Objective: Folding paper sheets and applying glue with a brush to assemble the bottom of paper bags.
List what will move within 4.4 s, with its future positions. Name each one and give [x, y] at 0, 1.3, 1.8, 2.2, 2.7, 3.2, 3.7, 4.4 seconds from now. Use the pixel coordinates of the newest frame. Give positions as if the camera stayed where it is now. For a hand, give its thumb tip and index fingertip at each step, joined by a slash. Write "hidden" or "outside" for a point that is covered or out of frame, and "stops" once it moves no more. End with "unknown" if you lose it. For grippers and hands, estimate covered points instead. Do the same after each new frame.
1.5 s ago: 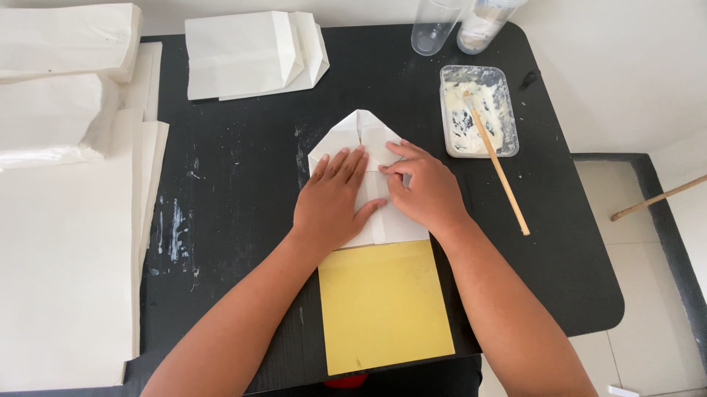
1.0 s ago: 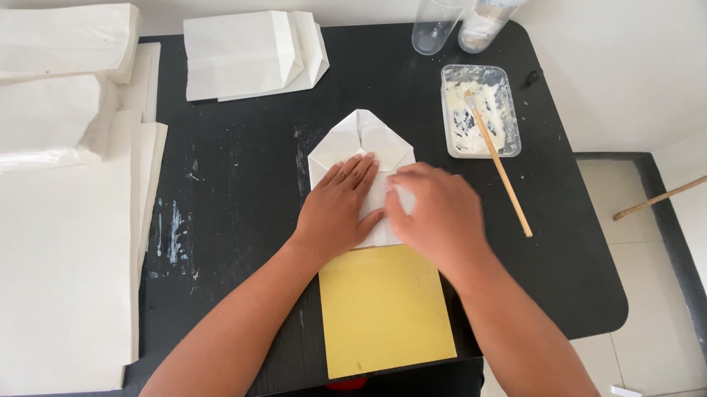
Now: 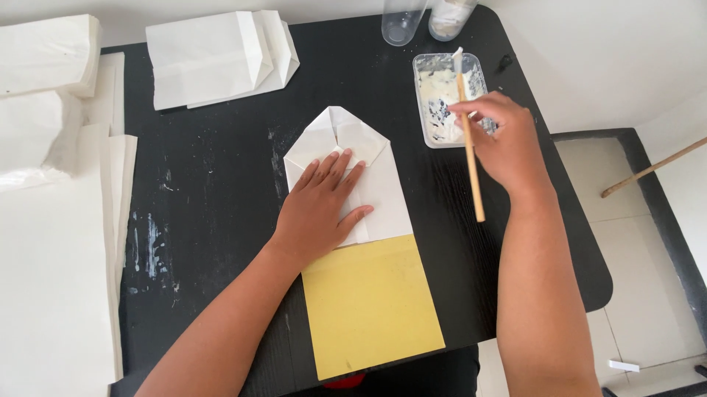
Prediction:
long wooden glue brush: [468, 137] [559, 83] [509, 83] [503, 87] [509, 82] [517, 80] [509, 81] [522, 86]
left hand: [373, 208]/[364, 165] [369, 206]/[364, 163] [370, 207]/[365, 163] [370, 208]/[365, 163] [370, 207]/[365, 164] [368, 208]/[363, 164] [369, 207]/[364, 163] [327, 161]/[331, 151]
right hand: [452, 120]/[449, 113] [513, 95]/[484, 106] [470, 101]/[464, 99] [474, 96]/[469, 103] [480, 92]/[476, 99] [478, 93]/[473, 100] [473, 95]/[469, 100] [487, 88]/[478, 98]

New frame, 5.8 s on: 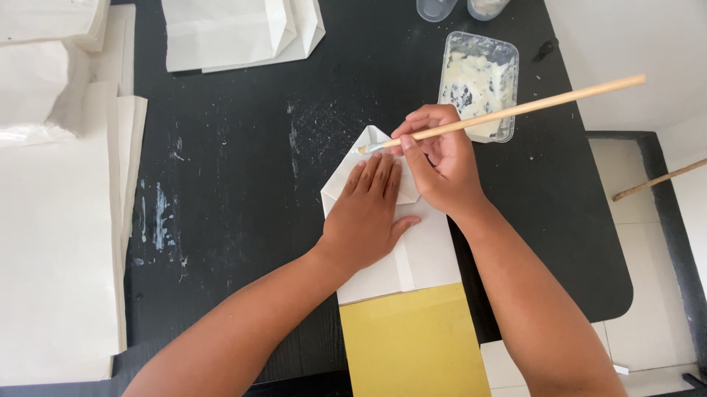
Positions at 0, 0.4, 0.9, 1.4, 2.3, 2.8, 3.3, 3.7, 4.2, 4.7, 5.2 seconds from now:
long wooden glue brush: [499, 114] [477, 121] [481, 123] [476, 119] [484, 120] [481, 133] [497, 123] [499, 125] [510, 122] [491, 121] [514, 113]
left hand: [420, 220]/[398, 168] [423, 224]/[400, 169] [424, 224]/[400, 169] [423, 225]/[401, 170] [423, 224]/[400, 169] [423, 224]/[402, 169] [424, 224]/[402, 169] [423, 223]/[402, 168] [424, 225]/[403, 168] [424, 225]/[403, 166] [429, 234]/[400, 167]
right hand: [404, 136]/[412, 120] [394, 143]/[404, 121] [397, 141]/[406, 121] [394, 142]/[400, 128] [404, 135]/[410, 125] [405, 135]/[410, 125] [407, 134]/[417, 123] [410, 132]/[421, 119] [419, 128]/[432, 116] [400, 140]/[414, 126] [423, 124]/[435, 109]

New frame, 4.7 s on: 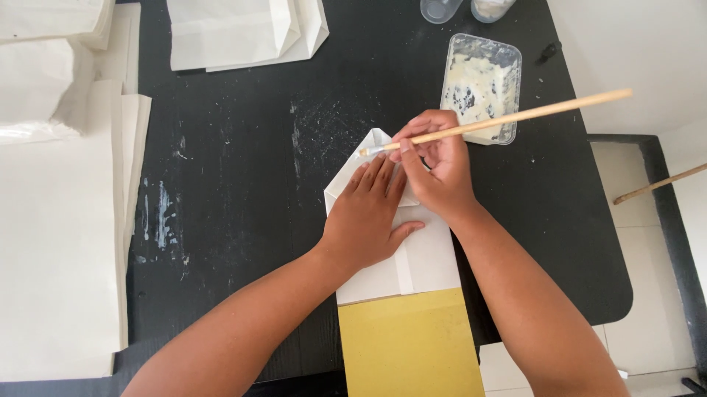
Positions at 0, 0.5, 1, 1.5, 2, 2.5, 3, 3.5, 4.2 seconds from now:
long wooden glue brush: [493, 122] [516, 115] [509, 116] [520, 106] [534, 95] [515, 131] [502, 152] [545, 128] [505, 145]
right hand: [402, 141]/[416, 127] [425, 125]/[437, 110] [422, 128]/[432, 111] [431, 127]/[440, 109] [443, 127]/[451, 113] [428, 133]/[434, 123] [423, 143]/[420, 144] [446, 144]/[448, 150] [424, 141]/[424, 142]

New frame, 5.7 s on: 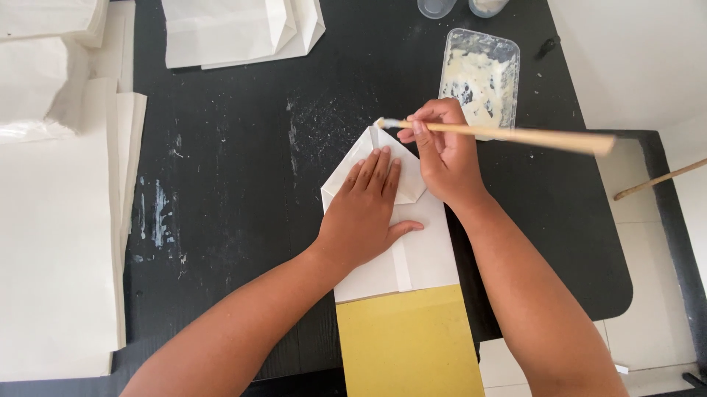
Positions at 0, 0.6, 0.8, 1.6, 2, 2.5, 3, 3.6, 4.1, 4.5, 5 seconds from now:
long wooden glue brush: [490, 132] [507, 151] [510, 140] [536, 133] [542, 120] [499, 112] stops
white paper bag with yellow card insert: [394, 270] [395, 270] [396, 269] [396, 270] [392, 271] [393, 266] [390, 267] [381, 273] [379, 268] [385, 270] [387, 293]
left hand: [425, 229]/[396, 165] [425, 228]/[397, 165] [425, 228]/[397, 164] [424, 227]/[396, 163] [420, 223]/[397, 161] [406, 191]/[399, 166] [381, 182]/[348, 139] [378, 177]/[347, 133] [369, 186]/[352, 124] [373, 179]/[364, 143] [361, 171]/[360, 162]
right hand: [420, 122]/[420, 118] [422, 134]/[426, 124] [428, 133]/[430, 122] [440, 139]/[437, 131] [511, 76]/[505, 78] [490, 99]/[496, 72] [468, 112]/[463, 108] [389, 186]/[394, 146] [384, 166]/[400, 135] [377, 172]/[406, 112] [362, 203]/[376, 121]

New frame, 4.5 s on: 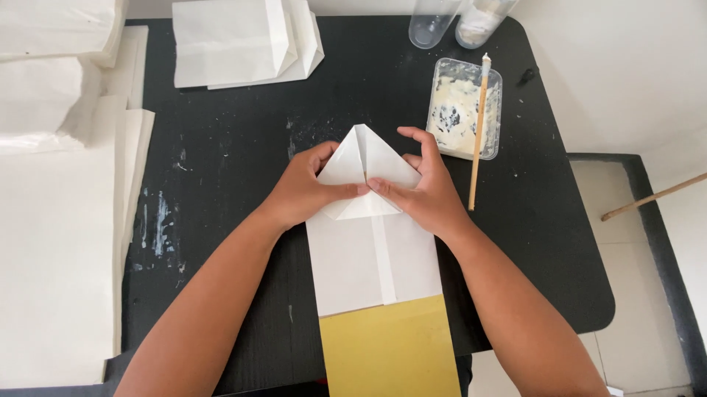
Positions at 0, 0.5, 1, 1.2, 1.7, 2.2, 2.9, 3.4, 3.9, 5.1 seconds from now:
white paper bag with yellow card insert: [378, 278] [380, 300] [380, 297] [380, 296] [382, 290] [383, 288] [376, 276] stops
left hand: [367, 191]/[359, 158] [356, 184]/[355, 176] [360, 180]/[364, 157] [364, 186]/[372, 155] [353, 184]/[377, 149] [370, 202]/[372, 146] [336, 160]/[341, 129] [372, 182]/[360, 141] [344, 157]/[351, 150] [345, 162]/[350, 170]
right hand: [371, 185]/[398, 131] [356, 214]/[371, 139] [354, 220]/[367, 137] [354, 220]/[367, 135] [370, 212]/[381, 130] [372, 201]/[383, 135] [378, 175]/[398, 127] [377, 176]/[400, 128] [377, 172]/[393, 130] [396, 157]/[389, 135]

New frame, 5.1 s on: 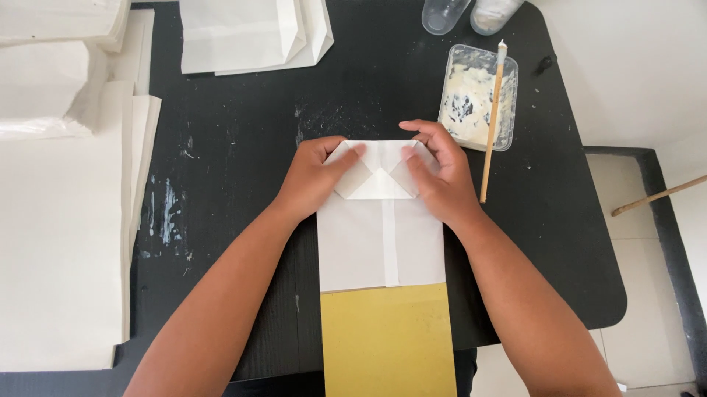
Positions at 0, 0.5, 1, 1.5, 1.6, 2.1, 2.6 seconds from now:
white paper bag with yellow card insert: [382, 267] [383, 268] [379, 265] [376, 254] [377, 254] [390, 272] [392, 264]
left hand: [354, 152]/[358, 160] [376, 178]/[366, 163] [372, 175]/[362, 157] [362, 192]/[362, 139] [361, 204]/[361, 133] [372, 166]/[375, 150] [379, 191]/[384, 151]
right hand: [406, 148]/[400, 125] [390, 163]/[398, 132] [402, 161]/[388, 147] [384, 179]/[369, 162] [387, 177]/[370, 161] [396, 161]/[397, 145] [413, 148]/[430, 133]

